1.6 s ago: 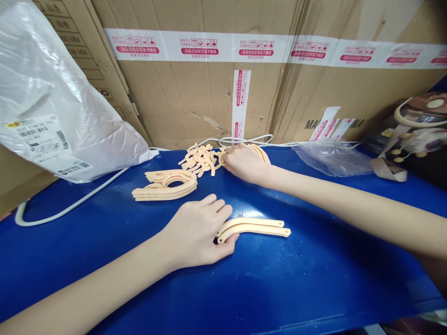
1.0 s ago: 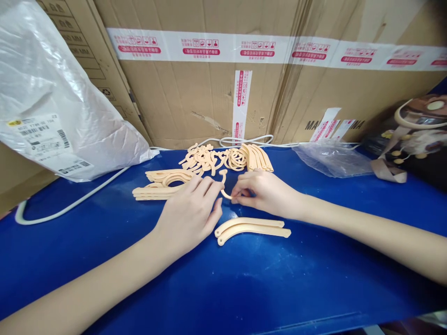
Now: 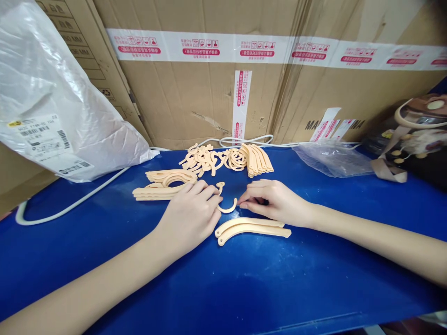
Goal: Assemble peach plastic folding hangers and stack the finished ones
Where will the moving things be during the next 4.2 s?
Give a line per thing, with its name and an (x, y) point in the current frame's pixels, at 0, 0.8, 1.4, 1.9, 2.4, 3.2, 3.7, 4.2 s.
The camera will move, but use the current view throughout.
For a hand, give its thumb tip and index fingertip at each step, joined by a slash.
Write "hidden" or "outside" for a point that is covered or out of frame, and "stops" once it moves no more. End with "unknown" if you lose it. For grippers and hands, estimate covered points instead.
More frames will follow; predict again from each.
short notched peach hanger extension: hidden hidden hidden (238, 161) (255, 200) (253, 190) (248, 188) (247, 186)
short notched peach hanger extension: hidden hidden hidden (223, 155) (249, 188) (255, 183) (254, 179) (254, 180)
left hand: (219, 204)/(221, 202) (204, 156)/(184, 157) unknown
right hand: (243, 206)/(240, 207) (255, 203)/(250, 205) (255, 203)/(250, 205) (257, 199)/(250, 194) (260, 187)/(256, 176) (264, 180)/(268, 177) (266, 175)/(261, 182) (259, 183)/(260, 182)

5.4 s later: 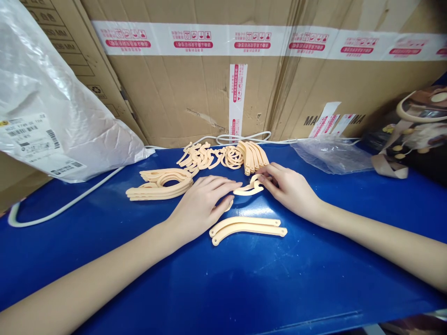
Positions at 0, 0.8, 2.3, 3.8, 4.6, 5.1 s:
peach plastic hanger hook: (228, 206) hidden (218, 202) (252, 185) (244, 189) (248, 187)
long curved peach hanger arm: (249, 229) (249, 229) (249, 229) (249, 229) (264, 244) (206, 203)
left hand: (232, 197)/(244, 186) (239, 201)/(245, 193) (219, 216)/(216, 212) (228, 221)/(219, 228) (236, 228)/(225, 225) (217, 187)/(217, 200)
right hand: (260, 178)/(257, 178) (259, 180)/(258, 181) (253, 197)/(248, 199) (259, 181)/(258, 182) (249, 195)/(254, 199) (250, 193)/(255, 199)

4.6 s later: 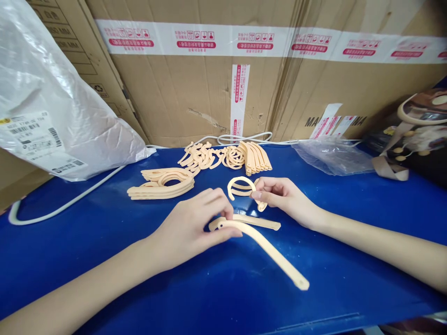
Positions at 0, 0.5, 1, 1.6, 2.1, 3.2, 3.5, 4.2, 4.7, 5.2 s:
peach plastic hanger hook: (247, 189) (251, 187) (254, 188) (257, 180) (256, 182) (256, 183) (256, 183) (254, 186) stops
long curved peach hanger arm: (265, 245) (208, 203) (212, 221) (220, 212) (222, 214) (223, 211) (223, 212) (222, 213) stops
long curved peach hanger arm: (244, 220) (244, 220) (255, 218) (253, 225) stops
left hand: (238, 228)/(227, 225) (219, 187)/(219, 200) (232, 224)/(231, 220) (231, 215)/(235, 213) (232, 218)/(239, 211) (230, 217)/(243, 200) (231, 216)/(242, 200) (222, 213)/(242, 203) (224, 213)/(241, 204) (226, 215)/(244, 207)
right hand: (251, 195)/(256, 200) (252, 193)/(257, 199) (251, 196)/(256, 189) (254, 189)/(258, 175) (253, 189)/(255, 174) (256, 191)/(252, 175) (255, 190)/(252, 175) (252, 192)/(252, 177) (252, 193)/(255, 177) (251, 196)/(251, 178)

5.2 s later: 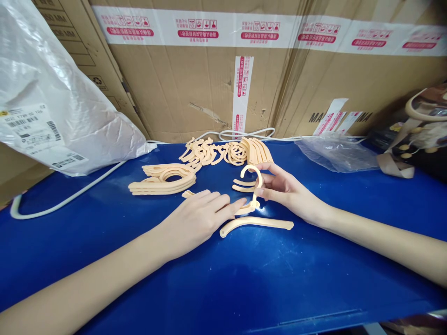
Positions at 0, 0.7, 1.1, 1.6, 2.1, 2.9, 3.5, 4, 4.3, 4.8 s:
peach plastic hanger hook: (256, 183) (255, 182) (252, 193) (264, 173) (261, 176) (261, 182) stops
long curved peach hanger arm: (225, 211) (225, 212) (217, 200) (224, 203) (224, 204) (225, 207) stops
left hand: (228, 211)/(247, 203) (230, 213)/(243, 203) (226, 199)/(232, 190) (231, 207)/(236, 201) (233, 209)/(237, 202) (230, 212)/(236, 204) stops
right hand: (254, 192)/(255, 174) (254, 191)/(254, 176) (251, 204)/(249, 183) (261, 182)/(263, 172) (258, 186)/(258, 173) (259, 191)/(258, 174) (259, 191)/(250, 166) stops

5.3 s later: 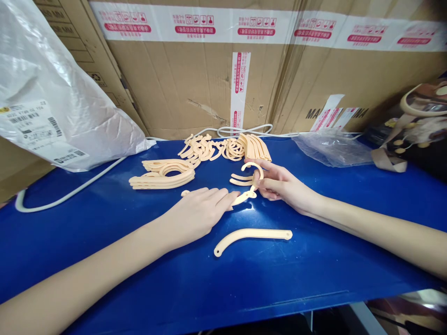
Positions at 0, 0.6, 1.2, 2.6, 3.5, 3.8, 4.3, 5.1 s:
peach plastic hanger hook: (256, 176) (255, 177) (251, 180) (224, 174) (225, 177) (225, 176) (228, 177) (223, 173)
long curved peach hanger arm: (221, 203) (220, 203) (205, 207) (195, 223) (195, 222) (195, 221) (197, 223) (194, 220)
long curved peach hanger arm: (251, 233) (251, 233) (251, 233) (259, 199) (260, 198) (260, 198) (260, 199) (258, 203)
left hand: (223, 205)/(236, 196) (222, 205)/(236, 199) (235, 205)/(232, 208) (231, 195)/(231, 200) (229, 193)/(238, 186) (230, 193)/(239, 186) (232, 196)/(240, 189) (229, 192)/(236, 185)
right hand: (257, 187)/(244, 163) (253, 186)/(243, 163) (246, 193)/(254, 181) (247, 197)/(249, 201) (245, 205)/(251, 201) (246, 205)/(252, 202) (244, 205)/(250, 202) (245, 209)/(247, 206)

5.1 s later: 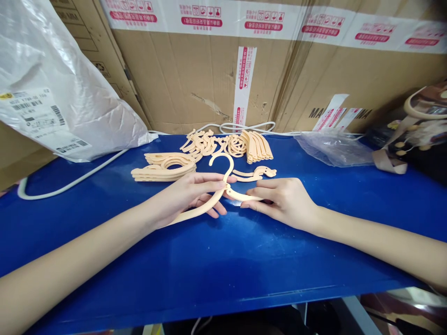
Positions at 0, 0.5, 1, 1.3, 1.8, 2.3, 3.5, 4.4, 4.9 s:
peach plastic hanger hook: (225, 167) (226, 171) (228, 173) (229, 171) (228, 170) (227, 169) (233, 176) (235, 179) (238, 182)
long curved peach hanger arm: (258, 198) (259, 194) (259, 197) (260, 198) (258, 199) (257, 198) (256, 190) (252, 185) (247, 184)
left hand: (230, 185)/(237, 180) (229, 185)/(238, 181) (232, 190)/(241, 186) (231, 189)/(240, 186) (230, 189)/(238, 187) (233, 191)/(239, 189) (236, 196)/(224, 214) (238, 205)/(220, 217) (237, 206)/(218, 216)
right hand: (245, 203)/(248, 201) (247, 200)/(250, 196) (245, 202)/(249, 198) (246, 205)/(249, 199) (246, 205)/(253, 202) (246, 204)/(258, 205) (244, 200)/(254, 190) (244, 204)/(244, 180) (246, 202)/(242, 180)

